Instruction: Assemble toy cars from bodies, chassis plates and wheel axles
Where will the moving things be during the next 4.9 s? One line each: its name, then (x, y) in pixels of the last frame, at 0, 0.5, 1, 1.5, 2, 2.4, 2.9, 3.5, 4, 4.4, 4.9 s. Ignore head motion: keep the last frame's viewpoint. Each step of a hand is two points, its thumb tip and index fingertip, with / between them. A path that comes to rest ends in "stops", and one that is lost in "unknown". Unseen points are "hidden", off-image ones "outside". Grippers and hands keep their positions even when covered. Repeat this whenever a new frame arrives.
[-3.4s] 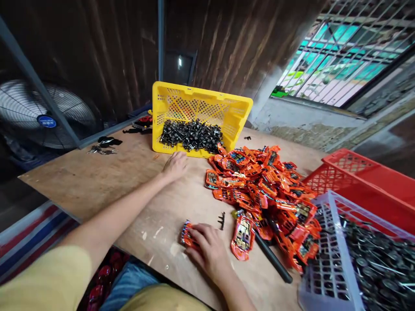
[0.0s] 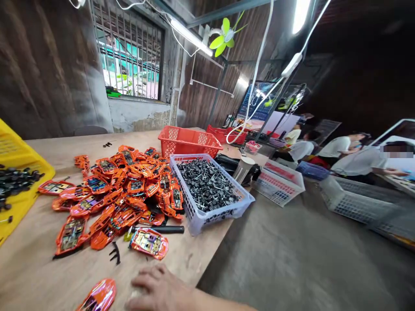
yellow plastic basket of wheel axles: (16, 177) (16, 177) (16, 177) (16, 177) outside outside outside outside stops
orange toy car body: (97, 296) (99, 237) (103, 212) (102, 216) (95, 223) stops
black chassis plate: hidden hidden (177, 204) (177, 204) (173, 208) (173, 214) (171, 212) (167, 209) (75, 275) outside outside
black chassis plate: hidden hidden hidden hidden hidden (176, 206) hidden hidden hidden (128, 208) (68, 294)
right hand: outside/(128, 304) (144, 207)/(144, 202) (124, 187)/(133, 178) (155, 207)/(159, 196) (175, 215)/(174, 214) (177, 221)/(175, 222) unknown

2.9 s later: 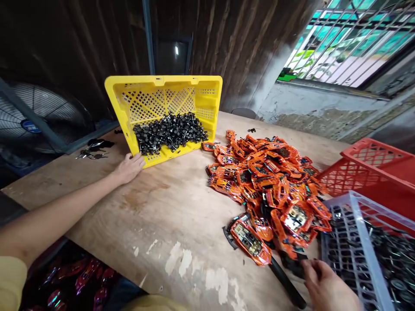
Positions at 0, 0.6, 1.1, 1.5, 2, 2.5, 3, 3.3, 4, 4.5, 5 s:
black chassis plate: (302, 262) (310, 260) (215, 217) (176, 176) (162, 169) (169, 174) (169, 172) (170, 171) (174, 173) (177, 175) (183, 191)
black chassis plate: hidden hidden hidden (271, 212) (211, 213) stops
axle with black wheels: hidden hidden hidden hidden (174, 149) (187, 188) (187, 188) (190, 204) (186, 182) (184, 188) (183, 201)
left hand: (142, 167)/(144, 167) (192, 205)/(190, 203) (220, 214)/(221, 216) (179, 175)/(182, 173) (162, 162)/(166, 164) (171, 168)/(173, 171) (173, 170)/(173, 171) (173, 171)/(173, 172) (180, 176)/(179, 175) (185, 179)/(185, 178) (185, 190)/(184, 189)

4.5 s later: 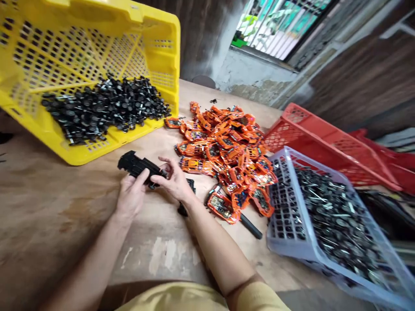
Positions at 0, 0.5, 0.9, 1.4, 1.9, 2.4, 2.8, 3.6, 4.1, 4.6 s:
orange toy car body: (222, 206) (222, 206) (222, 206) (222, 206) (222, 206) (222, 206) (222, 206) (218, 202) (193, 228) (195, 227)
black chassis plate: (141, 168) (150, 185) (178, 194) (202, 213) (223, 225) (216, 230) (210, 232) (176, 234) (164, 224) hidden
axle with black wheels: (154, 180) (156, 196) (181, 211) (200, 230) (219, 243) (212, 248) (206, 252) (173, 257) (166, 244) hidden
axle with black wheels: hidden hidden hidden hidden (365, 219) (225, 215) (218, 215) (182, 215) (166, 207) hidden
left hand: (153, 170)/(152, 167) (156, 183)/(154, 181) (181, 198)/(186, 183) (209, 200)/(208, 193) (222, 198)/(236, 220) (218, 199)/(232, 223) (211, 204)/(225, 223) (174, 213)/(192, 214) (164, 204)/(177, 203) unknown
right hand: (152, 177)/(159, 159) (207, 205)/(206, 199) (333, 227)/(326, 219) (305, 214)/(302, 204) (363, 218)/(364, 212) (232, 227)/(224, 219) (231, 225)/(224, 220) (216, 211)/(212, 191) (204, 248)/(209, 230) (199, 236)/(198, 209)

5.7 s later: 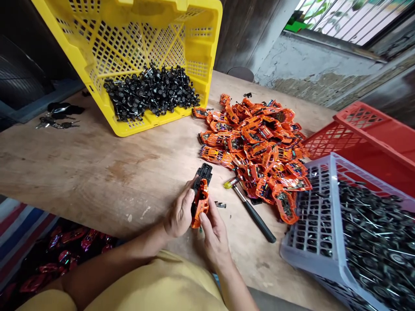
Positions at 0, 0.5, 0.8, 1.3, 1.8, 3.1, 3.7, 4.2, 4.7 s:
orange toy car body: (201, 205) (201, 199) (199, 194) (203, 205) (216, 206) (196, 203) (205, 206) (193, 203) (186, 204)
black chassis plate: (195, 197) (199, 193) (195, 193) (200, 212) (205, 207) (193, 210) (198, 211) (188, 203) (185, 208)
axle with black wheels: hidden hidden hidden hidden hidden hidden (213, 208) (203, 203) (199, 209)
axle with black wheels: hidden hidden hidden hidden hidden (187, 204) (185, 205) (176, 201) (171, 205)
left hand: (191, 189)/(199, 179) (195, 194)/(202, 179) (201, 193)/(205, 185) (198, 194)/(201, 190) (210, 211)/(211, 198) (198, 209)/(197, 206) (197, 210)/(199, 207) (183, 206)/(186, 196) (181, 211)/(187, 204)
right hand: (202, 214)/(205, 193) (200, 215)/(205, 195) (198, 214)/(205, 191) (206, 195)/(208, 192) (212, 186)/(215, 198) (209, 192)/(207, 206) (200, 214)/(201, 207) (192, 213)/(192, 196) (190, 213)/(187, 202)

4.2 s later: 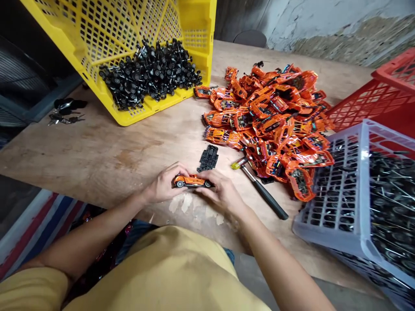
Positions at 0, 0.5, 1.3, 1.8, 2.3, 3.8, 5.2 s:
orange toy car body: (193, 181) (190, 186) (189, 185) (188, 187) (184, 176) (186, 186) (193, 184)
black chassis plate: (193, 185) (190, 190) (189, 190) (187, 185) (184, 179) (186, 189) (192, 188)
axle with black wheels: (180, 183) (177, 187) hidden hidden hidden (197, 187) (188, 186)
left hand: (188, 187)/(190, 178) (187, 192)/(192, 185) (192, 195)/(189, 180) (192, 189)/(191, 193) (186, 185)/(185, 167) (183, 189)/(188, 184) (191, 191)/(195, 183)
right hand: (197, 193)/(196, 177) (195, 194)/(192, 184) (185, 199)/(194, 171) (175, 178)/(188, 178) (182, 183)/(189, 172) (187, 192)/(187, 181) (195, 190)/(194, 189)

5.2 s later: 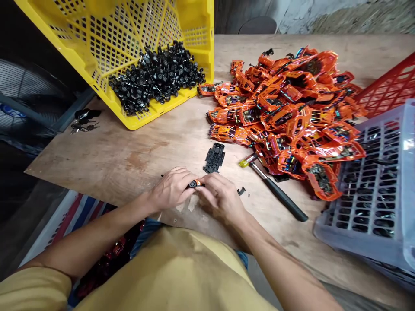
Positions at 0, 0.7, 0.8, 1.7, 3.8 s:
orange toy car body: (198, 182) (190, 185) (189, 186) (185, 188) (191, 192)
black chassis plate: (197, 186) (192, 188) (192, 188) (186, 184) (189, 188)
axle with black wheels: (193, 184) hidden hidden (175, 184) (177, 193)
left hand: (196, 189)/(200, 181) (188, 189)/(194, 180) (188, 189)/(194, 179) (179, 188)/(182, 182) (186, 191)/(189, 185)
right hand: (199, 188)/(199, 187) (191, 190)/(189, 186) (192, 190)/(189, 185) (186, 184)/(187, 185) unknown

